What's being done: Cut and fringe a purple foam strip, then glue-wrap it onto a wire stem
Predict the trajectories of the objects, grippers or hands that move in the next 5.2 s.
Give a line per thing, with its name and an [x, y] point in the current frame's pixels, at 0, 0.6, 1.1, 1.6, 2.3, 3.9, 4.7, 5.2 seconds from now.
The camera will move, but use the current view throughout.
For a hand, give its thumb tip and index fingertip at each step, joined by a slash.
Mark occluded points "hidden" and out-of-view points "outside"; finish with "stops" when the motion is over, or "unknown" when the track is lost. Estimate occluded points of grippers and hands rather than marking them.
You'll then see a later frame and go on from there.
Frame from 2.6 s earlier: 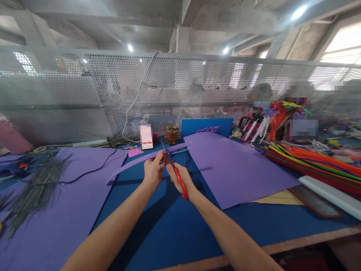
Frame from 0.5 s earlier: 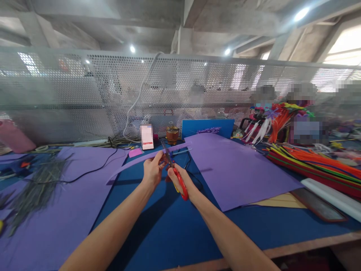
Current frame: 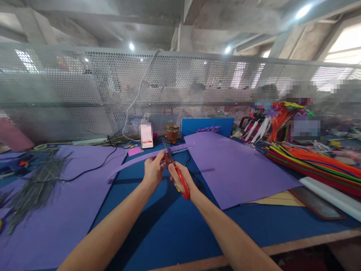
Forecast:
right hand: [168, 163]/[164, 168] [166, 167]/[164, 170] [165, 167]/[165, 170] [167, 164]/[170, 175] [165, 170]/[164, 167] [168, 165]/[166, 169] [167, 166]/[165, 169] [168, 164]/[167, 173]

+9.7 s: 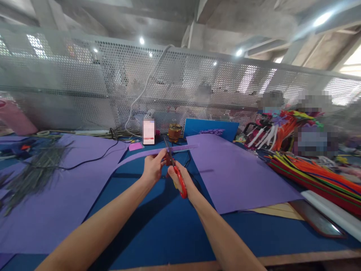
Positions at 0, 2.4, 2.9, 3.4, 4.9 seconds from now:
right hand: [167, 166]/[165, 164] [164, 169]/[164, 166] [168, 163]/[168, 173] stops

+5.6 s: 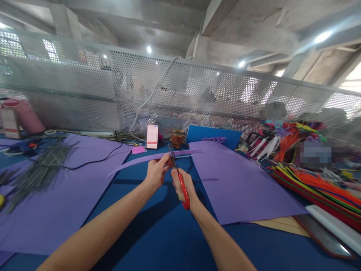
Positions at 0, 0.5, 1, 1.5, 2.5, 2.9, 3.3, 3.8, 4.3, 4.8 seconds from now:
right hand: [172, 169]/[171, 178] [171, 172]/[167, 169] [173, 169]/[169, 174] [173, 169]/[170, 175] [169, 174]/[168, 172] [170, 172]/[169, 174] [171, 170]/[172, 178] [172, 170]/[171, 178] [172, 172]/[170, 173] [171, 172]/[169, 172]

